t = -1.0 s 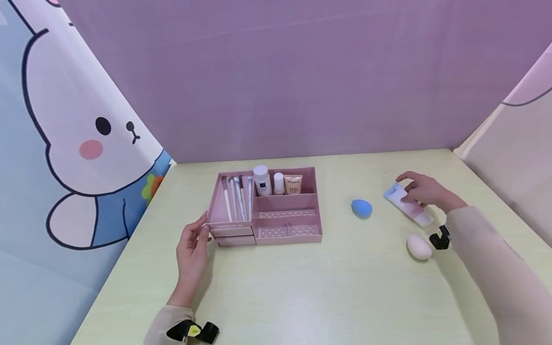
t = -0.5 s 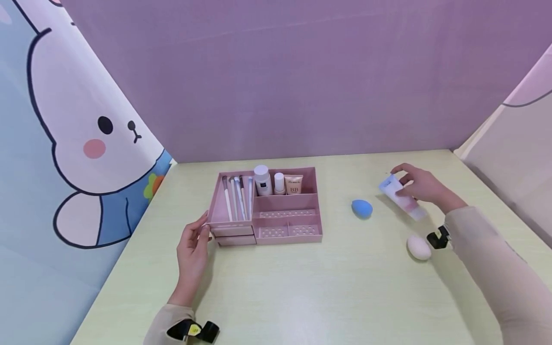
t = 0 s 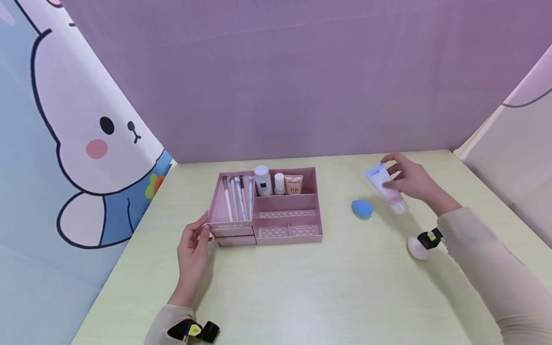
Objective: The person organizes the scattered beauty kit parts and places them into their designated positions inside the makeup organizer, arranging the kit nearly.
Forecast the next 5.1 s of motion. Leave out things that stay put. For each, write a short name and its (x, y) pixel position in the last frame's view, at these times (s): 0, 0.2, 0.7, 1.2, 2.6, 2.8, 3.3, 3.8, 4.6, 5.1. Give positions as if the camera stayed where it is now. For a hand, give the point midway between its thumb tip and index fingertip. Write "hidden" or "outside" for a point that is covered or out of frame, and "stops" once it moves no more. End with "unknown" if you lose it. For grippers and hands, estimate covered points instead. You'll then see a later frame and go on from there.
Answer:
white and blue cosmetic tube: (386, 188) (380, 186) (365, 180) (350, 178) (316, 169) (314, 169) (311, 171) (310, 173) (308, 179) (307, 182)
right hand: (382, 173) (377, 170) (365, 165) (354, 163) (325, 157) (322, 158) (318, 163) (317, 164) (315, 172) (313, 178)

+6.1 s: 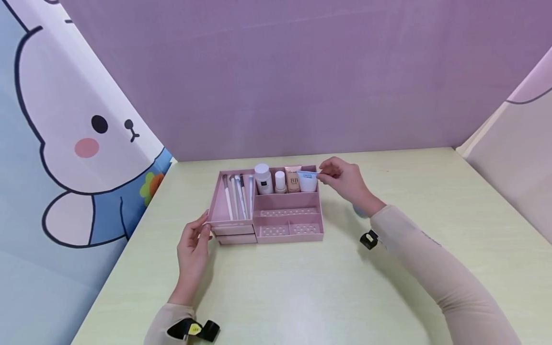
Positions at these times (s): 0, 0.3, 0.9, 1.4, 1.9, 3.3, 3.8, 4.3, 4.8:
blue makeup sponge: (360, 210) (360, 210) (360, 210) (360, 210) (360, 210) (362, 203) (360, 201) (357, 200) (351, 201)
right hand: (318, 173) (325, 169) (340, 174) (352, 184) (363, 196) (361, 204) (359, 202) (357, 201) (350, 202)

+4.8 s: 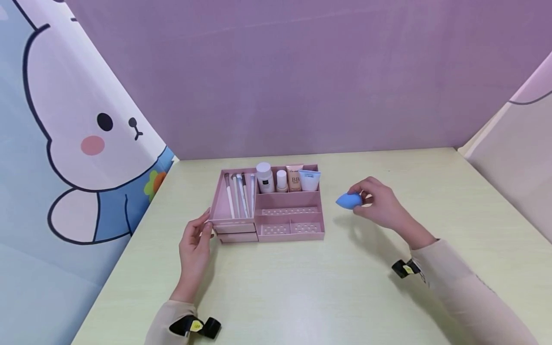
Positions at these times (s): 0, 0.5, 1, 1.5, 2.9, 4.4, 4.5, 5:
blue makeup sponge: (349, 201) (340, 205) (325, 212) (308, 218) (280, 226) stops
right hand: (351, 202) (342, 207) (328, 214) (312, 219) (282, 225) (279, 225) (283, 225) (305, 225)

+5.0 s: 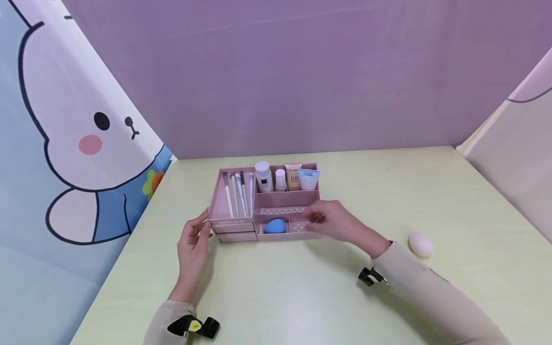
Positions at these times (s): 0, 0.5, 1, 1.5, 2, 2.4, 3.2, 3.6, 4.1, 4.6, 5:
pale pink makeup sponge: (421, 244) (421, 244) (421, 244) (421, 244) (421, 244) (421, 244) (423, 241) (423, 241) (409, 236) (390, 232) (378, 230)
right hand: (304, 224) (320, 226) (341, 226) (363, 224) (386, 226) (405, 230) (418, 242) (419, 241) (405, 237) (386, 233) (374, 232)

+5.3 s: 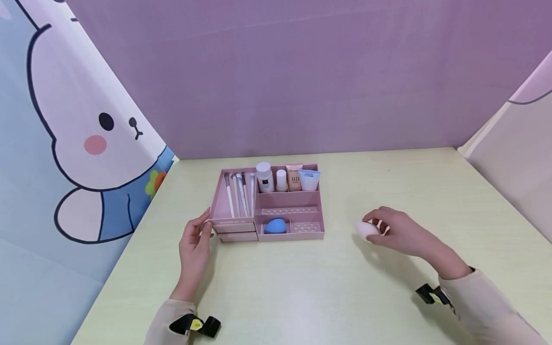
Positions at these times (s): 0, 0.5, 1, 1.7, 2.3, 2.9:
pale pink makeup sponge: (368, 230) (354, 227) (340, 225) (322, 223) (312, 224) (307, 223)
right hand: (365, 233) (351, 230) (338, 228) (322, 224) (313, 226) (309, 224)

